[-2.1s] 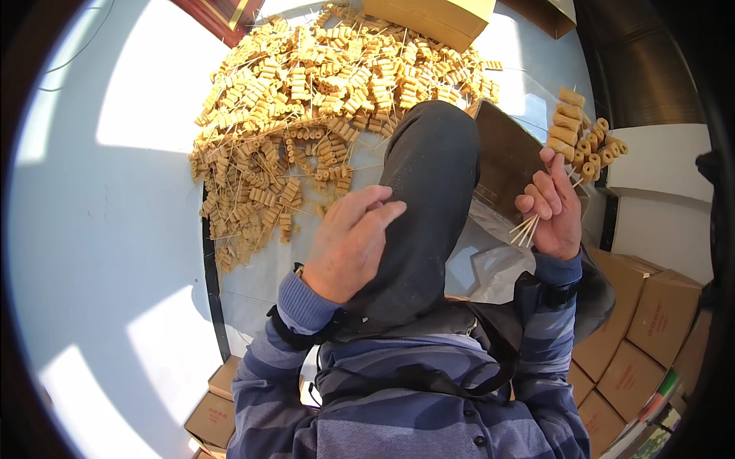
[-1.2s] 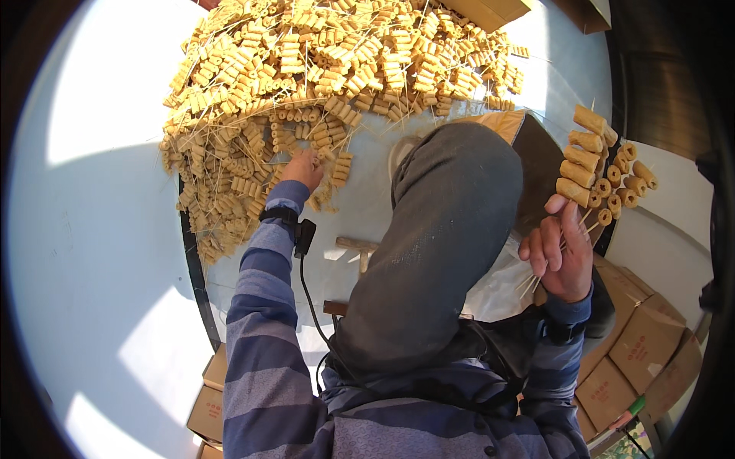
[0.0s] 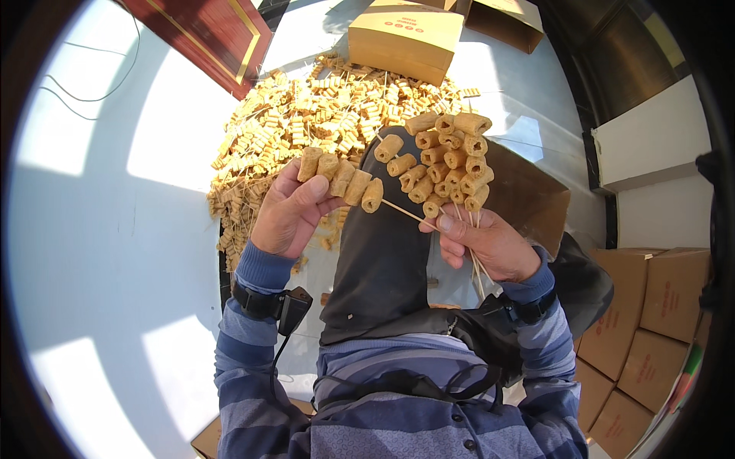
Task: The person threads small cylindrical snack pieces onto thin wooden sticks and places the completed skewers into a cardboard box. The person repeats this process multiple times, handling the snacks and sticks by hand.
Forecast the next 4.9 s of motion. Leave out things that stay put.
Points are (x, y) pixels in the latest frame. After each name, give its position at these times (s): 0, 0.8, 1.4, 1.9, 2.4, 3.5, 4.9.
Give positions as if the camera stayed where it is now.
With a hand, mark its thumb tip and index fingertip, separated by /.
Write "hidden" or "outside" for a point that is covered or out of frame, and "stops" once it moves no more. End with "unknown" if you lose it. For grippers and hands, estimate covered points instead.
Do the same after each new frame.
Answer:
bunch of snack skewers: (448, 163) (457, 177) (421, 199) (451, 191) (420, 201) (408, 200) (401, 212)
single snack skewer: (341, 179) (360, 184) (381, 181) hidden hidden hidden hidden
left hand: (318, 182)/(325, 153) (373, 208)/(368, 178) (388, 194)/(393, 179) (325, 186)/(363, 165) (364, 206)/(406, 173) (371, 213)/(398, 175) (364, 211)/(413, 184)
right hand: (442, 215)/(426, 232) (445, 217)/(423, 230) (406, 237)/(400, 253) (437, 220)/(408, 241) (434, 236)/(413, 288) (423, 226)/(411, 244) (432, 239)/(416, 277)

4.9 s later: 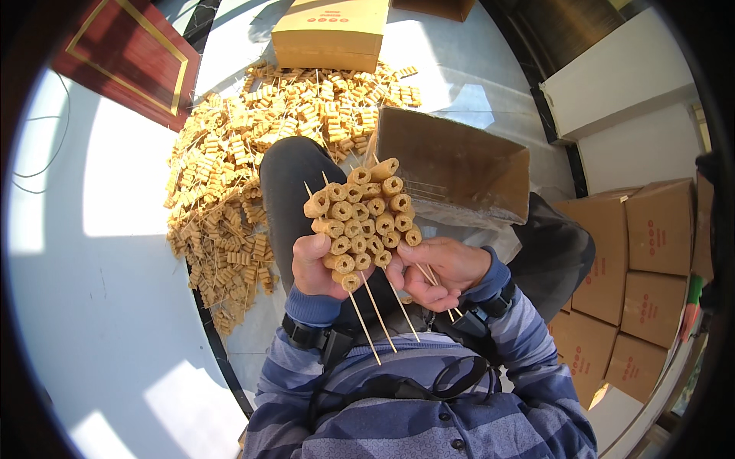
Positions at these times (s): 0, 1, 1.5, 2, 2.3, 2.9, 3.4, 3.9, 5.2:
bunch of snack skewers: (362, 221) (367, 195) (387, 173) (460, 110) (430, 151) (402, 156) (396, 158) (392, 166) (393, 159)
open plastic-lined cardboard box: (452, 166) (452, 166) (452, 166) (452, 166) (455, 148) (445, 164) (448, 168) (446, 168) (444, 160)
left hand: (320, 233)/(368, 187) (353, 216)/(373, 171) (365, 190)/(389, 146) (403, 107)/(387, 93) (391, 148)/(374, 129) (379, 166)/(367, 164) (379, 171)/(369, 167) (381, 172)/(368, 164) (384, 164)/(373, 162)
right hand: (402, 242)/(394, 286) (362, 249)/(388, 160) (382, 221)/(395, 152) (453, 137)/(476, 105) (427, 179)/(441, 147) (408, 184)/(409, 151) (405, 176)/(405, 155) (399, 182)/(400, 162) (397, 182)/(387, 169)

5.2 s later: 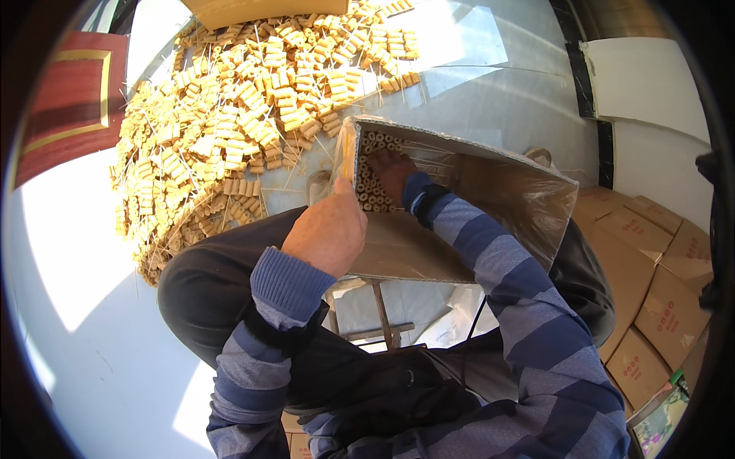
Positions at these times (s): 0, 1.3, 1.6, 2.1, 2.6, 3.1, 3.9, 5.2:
open plastic-lined cardboard box: (452, 201) (450, 203) (452, 207) (456, 209) (454, 209) (455, 208) (450, 227) (427, 228)
left hand: (357, 208)/(340, 200) (356, 211)/(340, 196) (354, 219)/(338, 193) (356, 215)/(341, 198) (352, 209)/(338, 193) (350, 212)/(341, 196) (322, 176)/(291, 157) (253, 288)/(240, 287)
right hand: (383, 174)/(370, 154) (397, 162)/(395, 146) (398, 201)/(402, 192) (379, 207)/(388, 202) (469, 204)/(470, 198) (465, 198)/(469, 185) (455, 194)/(452, 186) (311, 436)/(299, 423)

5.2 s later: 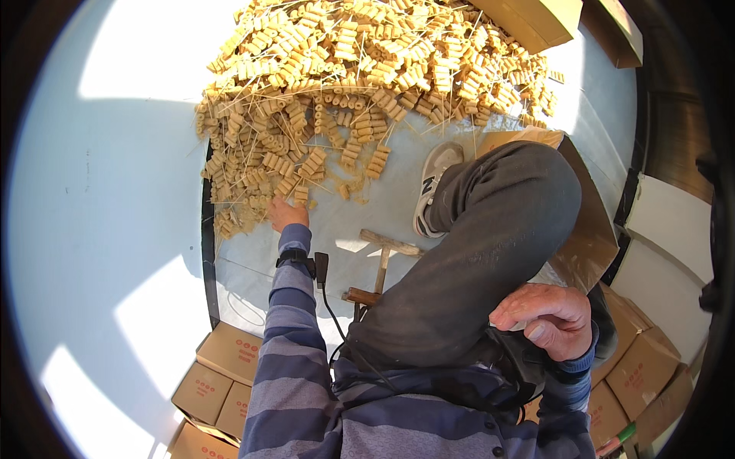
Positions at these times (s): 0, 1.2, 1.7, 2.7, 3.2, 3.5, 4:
bunch of snack skewers: hidden hidden hidden (287, 160) (302, 158) (304, 156) (308, 139)
left hand: (301, 204)/(286, 196) (320, 210)/(319, 215) (316, 199)/(317, 200) (315, 155)/(317, 157) (344, 160)/(348, 166) (344, 162)/(351, 168) (358, 216)/(367, 218)
right hand: (526, 331)/(513, 318) (464, 292)/(449, 278) (466, 289)/(451, 275) (473, 289)/(454, 275) (479, 288)/(462, 276) (484, 284)/(463, 270) (405, 232)/(403, 198)

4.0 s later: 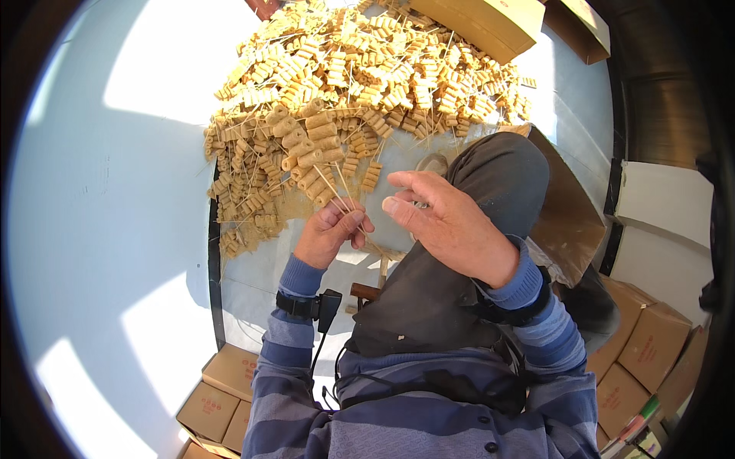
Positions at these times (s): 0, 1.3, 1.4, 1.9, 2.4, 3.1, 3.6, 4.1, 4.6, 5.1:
bunch of snack skewers: (310, 149) (415, 93) (410, 95) (381, 105) (383, 100) (394, 100) (419, 95) (401, 101) (539, 37) (595, 203)
pair of snack skewers: hidden hidden hidden hidden hidden hidden (389, 178) (360, 191) (287, 191) (568, 307)
left hand: (356, 213)/(364, 216) (300, 195)/(300, 194) (314, 214)/(311, 214) (339, 228)/(335, 229) (315, 203)/(321, 191) (325, 212)/(320, 210) (377, 188)/(373, 188) (345, 205)/(341, 203) (240, 218)/(241, 217) (529, 315)/(560, 318)
right hand: (393, 204)/(391, 183) (416, 164)/(394, 179) (413, 164)/(392, 180) (391, 169)/(372, 186) (393, 173)/(375, 190) (400, 167)/(379, 181) (421, 161)/(395, 174) (402, 179)/(379, 194) (546, 175)/(536, 177) (583, 282)/(562, 291)

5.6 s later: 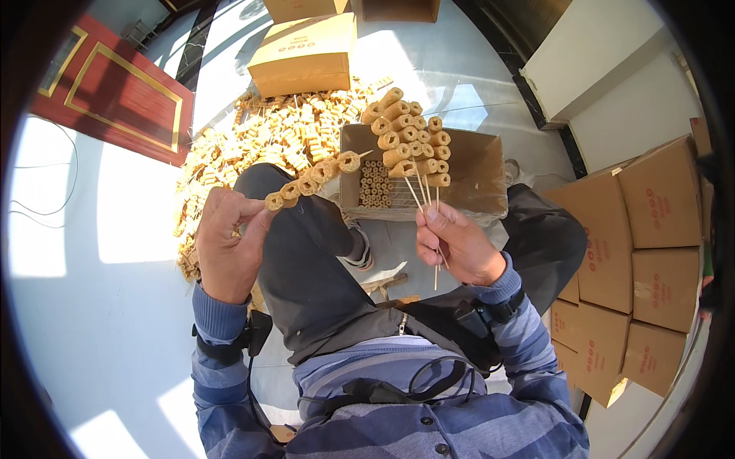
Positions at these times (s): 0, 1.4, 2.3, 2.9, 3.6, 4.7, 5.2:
bunch of snack skewers: (409, 138) (350, 195) (346, 206) (348, 211) (352, 209) (428, 149) (438, 196)
pair of snack skewers: (312, 180) (316, 204) hidden hidden hidden hidden hidden
left hand: (273, 215)/(264, 217) (296, 185)/(331, 163) (297, 196)/(339, 169) (300, 205)/(344, 174) (316, 198)/(355, 170) (439, 165)/(425, 127) (435, 206)/(437, 179)
right hand: (428, 208)/(417, 226) (391, 256)/(380, 274) (388, 260)/(370, 277) (393, 254)/(370, 269) (396, 250)/(398, 218) (458, 220)/(467, 183) (525, 185)/(527, 174)

